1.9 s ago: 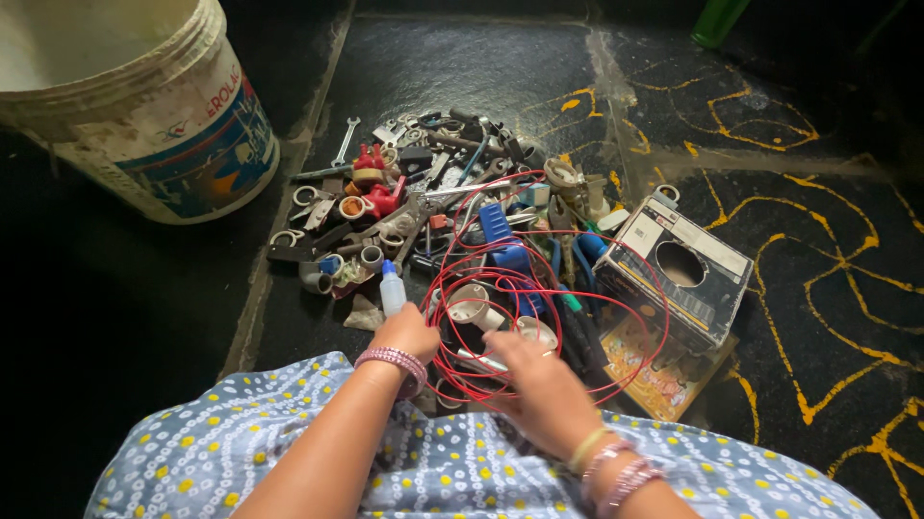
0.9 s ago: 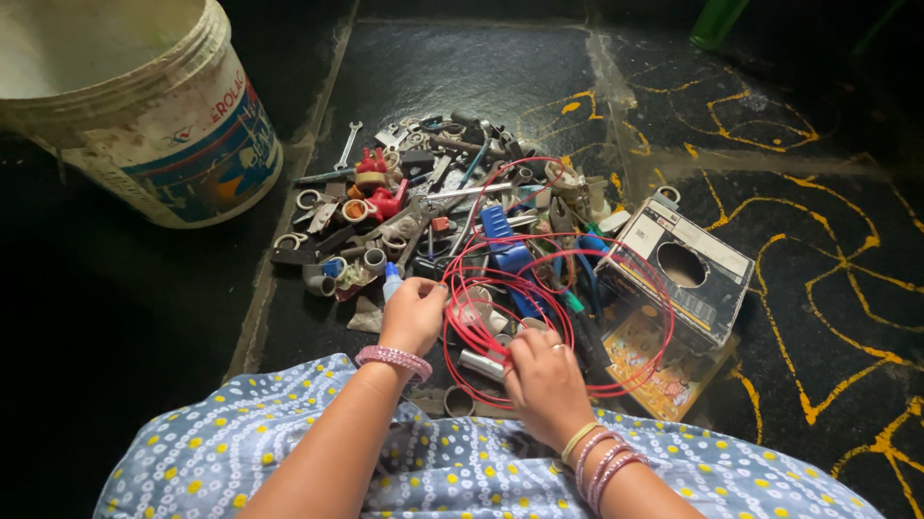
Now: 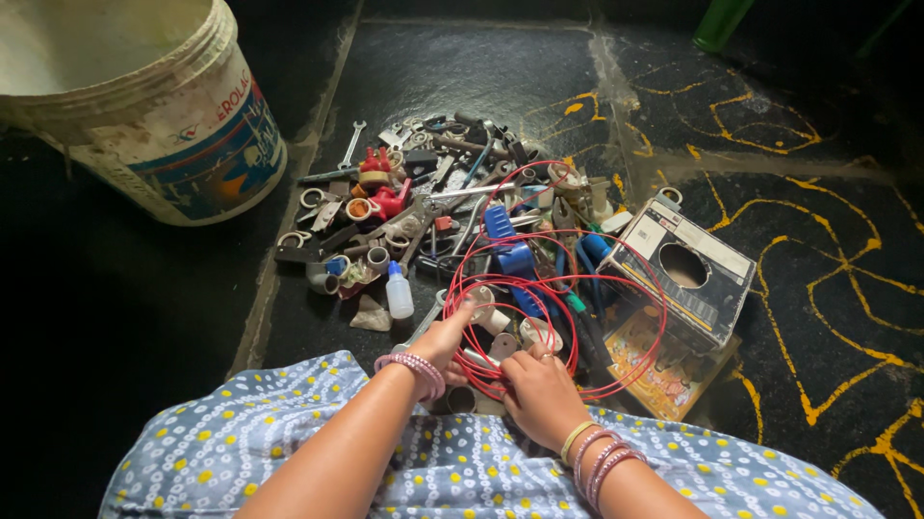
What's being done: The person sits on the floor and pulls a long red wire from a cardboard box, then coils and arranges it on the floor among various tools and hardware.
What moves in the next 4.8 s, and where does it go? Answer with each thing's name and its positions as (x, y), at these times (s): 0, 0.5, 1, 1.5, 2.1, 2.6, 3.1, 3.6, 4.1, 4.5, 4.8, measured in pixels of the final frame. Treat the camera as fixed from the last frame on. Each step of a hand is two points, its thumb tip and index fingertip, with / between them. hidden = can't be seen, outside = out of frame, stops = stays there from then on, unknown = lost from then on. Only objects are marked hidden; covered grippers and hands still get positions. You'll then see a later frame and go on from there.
long red wire: (539, 308) (542, 298) (565, 286) (669, 260) (766, 251) (717, 276) (692, 291) (678, 297) (671, 275) (663, 244) (641, 288)
left hand: (469, 301)/(466, 325) (482, 288)/(490, 304) (474, 291)/(470, 285) (468, 295)/(436, 272) (466, 297)/(430, 261) (456, 291)/(431, 259) (454, 263)/(435, 249) (436, 237)/(448, 233) (408, 189)/(421, 168) (371, 169)/(338, 111) (351, 159)/(305, 75)
right hand: (505, 393)/(506, 374) (516, 361)/(517, 344) (602, 303)/(600, 315) (760, 324)/(758, 335) (888, 357)/(869, 394) (848, 365)/(803, 393) (794, 342)/(763, 382) (754, 337)/(745, 348) (759, 323)/(726, 354) (752, 286)/(730, 289) (719, 291)/(716, 294)

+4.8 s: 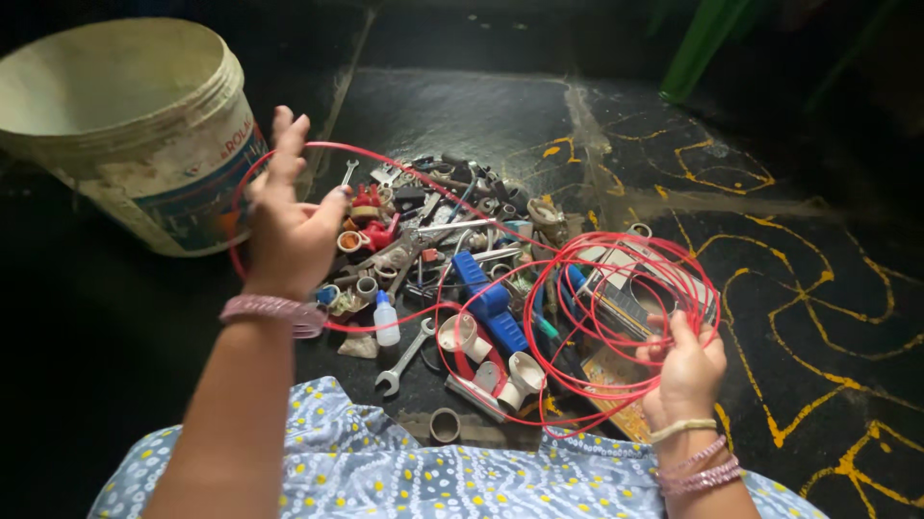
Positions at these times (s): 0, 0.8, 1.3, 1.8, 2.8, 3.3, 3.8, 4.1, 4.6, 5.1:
long red wire: (606, 310) (636, 314) (664, 301) (563, 339) (564, 330) (573, 338) (587, 341) (579, 357) (584, 355) (592, 367)
left hand: (338, 193)/(298, 120) (265, 207)/(258, 215) (159, 222)/(178, 229) (149, 230)/(177, 237) (530, 406)/(534, 396) (447, 259)/(459, 280) (469, 288)/(487, 284) (452, 296)/(480, 284) (286, 271)/(324, 296) (427, 321)/(424, 318)
right hand: (682, 313)/(681, 316) (729, 309)/(737, 309) (774, 315)/(788, 321) (669, 318)/(707, 315) (587, 311)/(589, 297) (522, 380)/(500, 358) (528, 343)/(548, 296) (549, 326)/(573, 282) (549, 329)/(551, 319) (635, 295)/(634, 270)

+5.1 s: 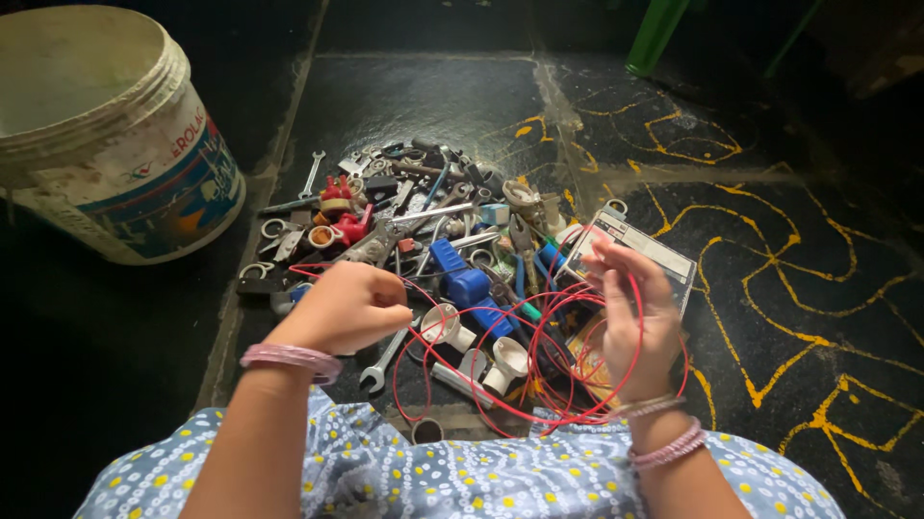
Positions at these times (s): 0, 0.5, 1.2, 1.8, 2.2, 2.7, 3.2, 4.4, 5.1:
long red wire: (570, 349) (569, 345) (549, 343) (561, 331) (569, 332) (554, 341) (554, 337) (546, 340) (553, 343)
left hand: (401, 313)/(398, 310) (440, 273)/(462, 262) (430, 283)/(419, 235) (474, 337)/(476, 338) (448, 314)/(448, 312) (425, 267)/(422, 263) (416, 257)/(415, 249) (409, 245)/(409, 239) (482, 298)/(496, 290)
right hand: (611, 274)/(608, 249) (515, 364)/(477, 333) (588, 321)/(578, 301) (668, 270)/(676, 257) (689, 264)/(709, 252) (597, 288)/(599, 272) (553, 309)/(552, 286) (557, 303)/(557, 278) (528, 319)/(524, 300)

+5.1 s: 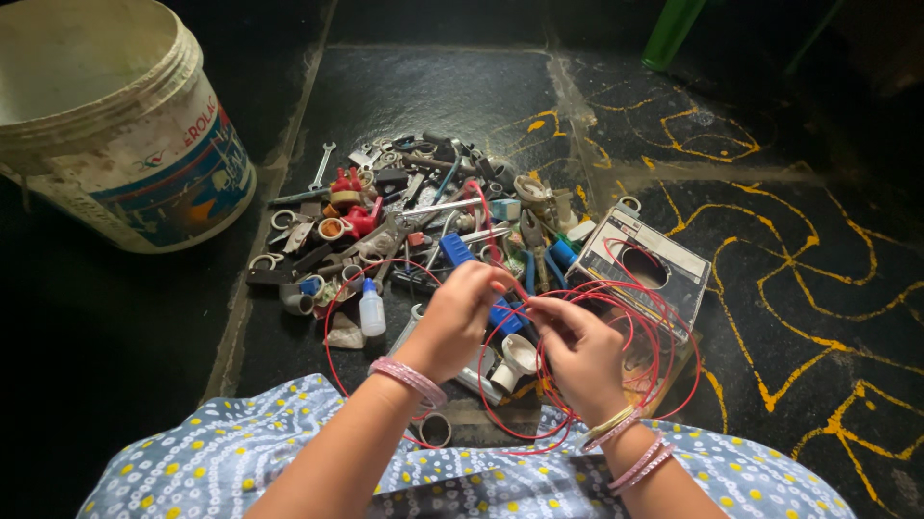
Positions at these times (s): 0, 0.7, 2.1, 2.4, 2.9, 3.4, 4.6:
left hand: (492, 296)/(505, 288) (437, 284)/(451, 278) (373, 277)/(373, 279) (368, 280)/(372, 284) (423, 297)/(451, 287) (501, 301)/(512, 310) (498, 289)/(507, 310)
right hand: (537, 319)/(534, 299) (527, 323)/(527, 307) (536, 319)/(538, 308) (539, 318)/(539, 306) (532, 326)/(530, 319) (561, 303)/(557, 298) (578, 299)/(566, 294)

